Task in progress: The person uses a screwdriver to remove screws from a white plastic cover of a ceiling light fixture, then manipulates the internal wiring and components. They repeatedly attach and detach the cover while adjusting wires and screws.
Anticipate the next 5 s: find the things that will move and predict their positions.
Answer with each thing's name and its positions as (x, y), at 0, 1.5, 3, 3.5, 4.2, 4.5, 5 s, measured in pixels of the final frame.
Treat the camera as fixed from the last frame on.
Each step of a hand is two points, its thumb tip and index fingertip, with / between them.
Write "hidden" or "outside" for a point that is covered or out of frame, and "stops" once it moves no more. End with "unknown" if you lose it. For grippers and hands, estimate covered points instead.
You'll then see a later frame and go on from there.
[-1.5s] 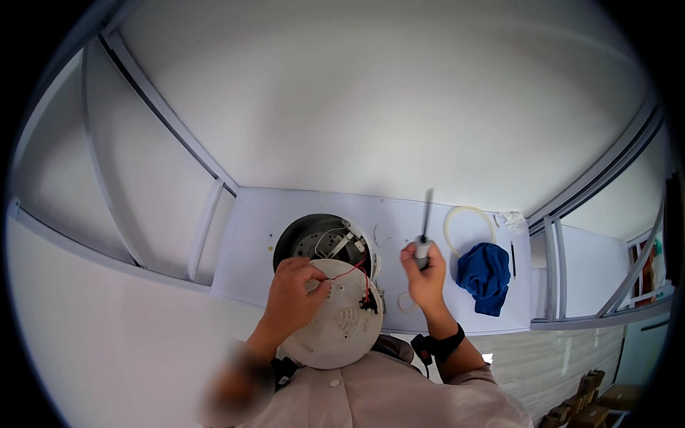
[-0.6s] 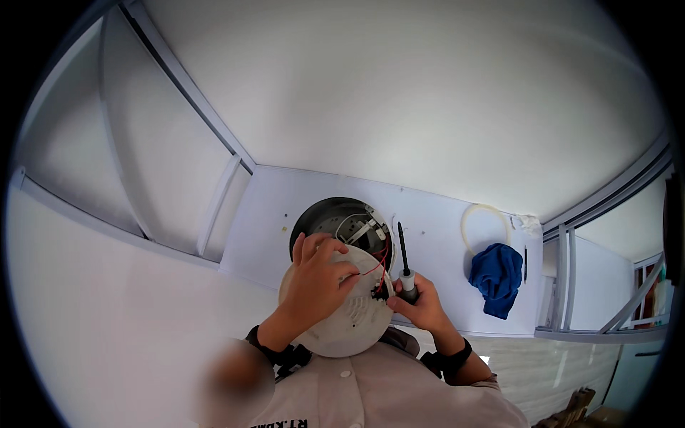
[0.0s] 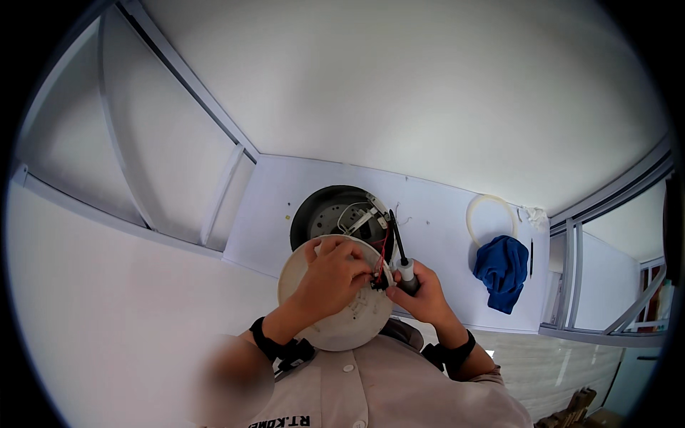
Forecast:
grey-handled screwdriver: (405, 264) (365, 255) (431, 232) (410, 223) (438, 208) (465, 214) (417, 213)
thin wire with white sleeve: hidden hidden hidden hidden (413, 211) (418, 219) (365, 227)
left hand: (365, 280)/(366, 276) (354, 263)/(350, 258) (345, 264)/(345, 260) (343, 269)/(343, 265) (342, 272)/(343, 267) (348, 264)/(349, 256) (340, 256)/(339, 245)
right hand: (387, 291)/(396, 281) (371, 267)/(370, 254) (413, 248)/(418, 243) (408, 235)/(411, 226) (417, 219)/(424, 218) (426, 226)/(438, 226) (374, 229)/(387, 229)

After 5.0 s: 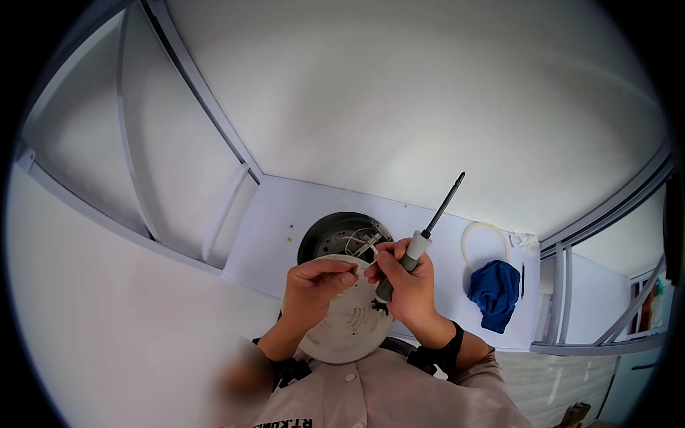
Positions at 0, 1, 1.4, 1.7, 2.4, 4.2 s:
grey-handled screwdriver: (422, 240) (419, 245) (425, 253) (415, 267) (396, 291) (389, 294)
thin wire with white sleeve: (374, 251) (369, 262) (373, 270) (381, 288) (379, 293) hidden
left hand: (349, 278)/(348, 268) (349, 283)/(350, 274) (359, 285)/(358, 278) (368, 295)/(369, 289) (372, 301)/(376, 294) (367, 303)/(371, 300)
right hand: (382, 254)/(393, 254) (380, 259)/(391, 258) (385, 265)/(397, 266) (389, 283)/(399, 283) (386, 300)/(391, 292) (387, 300)/(392, 291)

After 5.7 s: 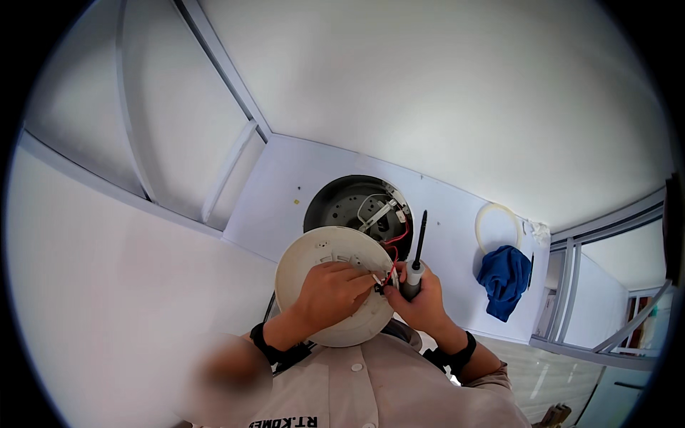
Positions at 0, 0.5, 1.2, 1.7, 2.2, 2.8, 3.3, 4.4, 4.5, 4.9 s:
grey-handled screwdriver: (415, 267) (413, 273) (418, 262) (418, 258) (419, 259) (416, 253) (401, 254) (430, 227) (429, 228) (414, 236)
round white plastic cover: (336, 287) (331, 285) (329, 279) (329, 277) (331, 277) (330, 278) (334, 276) stops
left hand: (367, 288)/(375, 280) (365, 284)/(373, 275) (359, 277)/(371, 265) (359, 279)/(370, 266) (362, 276)/(374, 263) (370, 283)/(376, 261) (369, 282)/(374, 268) (366, 284)/(370, 274) stops
right hand: (386, 290)/(399, 277) (383, 287)/(398, 282) (384, 278)/(400, 273) (385, 275)/(400, 270) (385, 274)/(401, 270) (383, 272)/(399, 268) (383, 273)/(393, 267) (474, 235)/(490, 206) (476, 230)/(491, 201) (448, 224)/(466, 181)

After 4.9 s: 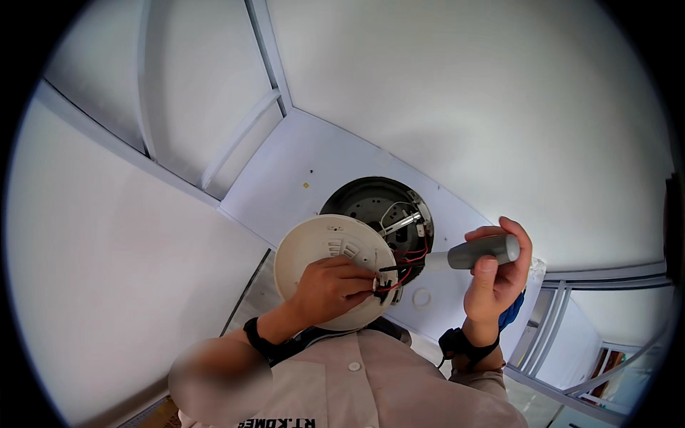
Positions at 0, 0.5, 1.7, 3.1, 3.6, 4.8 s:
grey-handled screwdriver: (441, 260) (421, 252) (402, 236) (421, 234) (419, 236) (428, 237)
thin wire with white sleeve: (375, 284) (369, 284) (377, 284) (382, 278) (378, 272) (369, 269)
left hand: (367, 292)/(373, 285) (368, 292)/(374, 285) (367, 293)/(370, 283) (368, 285)/(369, 280) (366, 281)/(366, 276) (361, 280)/(366, 274)
right hand: (480, 259)/(502, 217) (445, 229)/(465, 192) (397, 191)/(426, 164) (434, 182)/(460, 170) (438, 186)/(469, 172) (451, 185)/(476, 174)

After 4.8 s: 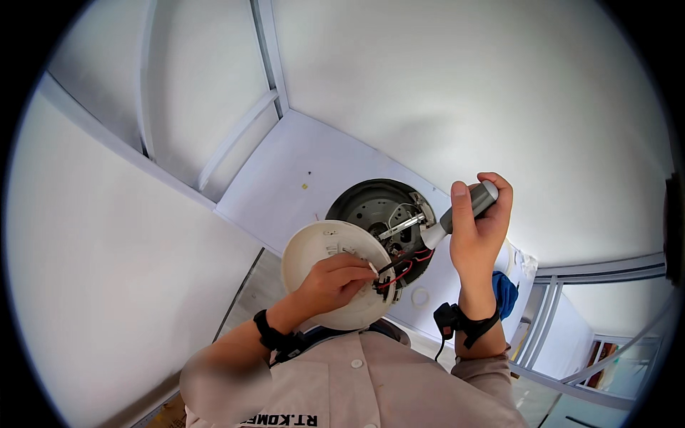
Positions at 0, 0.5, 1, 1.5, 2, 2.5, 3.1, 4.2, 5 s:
grey-handled screwdriver: (433, 235) (436, 228) (440, 228) (440, 231) (441, 232) (442, 237) (439, 242) (445, 253) (424, 285)
thin wire with white sleeve: (374, 269) (361, 255) (359, 244) (360, 241) (361, 235) (361, 230) stops
left hand: (365, 279)/(372, 274) (361, 269)/(361, 260) (357, 257)/(357, 250) (354, 252)/(354, 246) (352, 241)/(355, 234) (356, 236)/(356, 231) (357, 237)/(354, 233) (362, 242)/(360, 232) (362, 246)/(364, 236)
right hand: (455, 186)/(478, 175) (469, 182)/(485, 181) (476, 189)/(486, 194) (480, 194)/(490, 198) (485, 198)/(497, 202) (487, 209)/(504, 210) (484, 217)/(505, 217) (488, 239)/(515, 239) (434, 297)/(485, 301)

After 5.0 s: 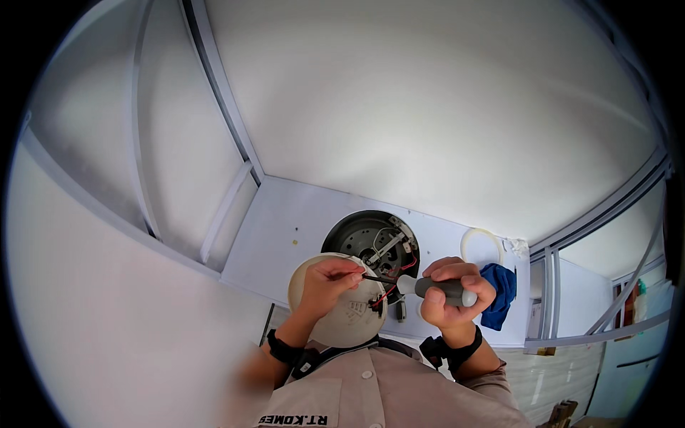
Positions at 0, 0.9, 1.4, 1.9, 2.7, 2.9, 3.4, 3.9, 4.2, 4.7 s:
grey-handled screwdriver: (410, 285) (405, 285) (395, 277) (402, 259) (384, 261) (383, 258) (374, 250) (370, 247) (373, 247) (381, 251)
round white plastic cover: (337, 300) (343, 308) (344, 310) (343, 306) (345, 306) (345, 305) (347, 304) (349, 300) (350, 297) (351, 292)
thin wire with white sleeve: (354, 262) (364, 274) (369, 281) (367, 275) (370, 275) (370, 274) (371, 275) (372, 271) stops
left hand: (357, 277)/(356, 268) (368, 298)/(374, 288) (367, 302)/(373, 291) (370, 308)/(374, 294) (367, 323)/(378, 299) (367, 322)/(377, 298) (368, 322)/(380, 296) (370, 318)/(381, 296) (371, 311)/(376, 300) (330, 264)/(323, 259)
right hand: (421, 293)/(464, 280) (421, 265)/(452, 247) (406, 246)/(431, 224) (409, 215)/(428, 195) (376, 223)/(392, 200) (373, 219)/(389, 195) (361, 217)/(373, 193) (360, 213)/(366, 189) (362, 212)/(367, 187) (372, 218)/(383, 194)

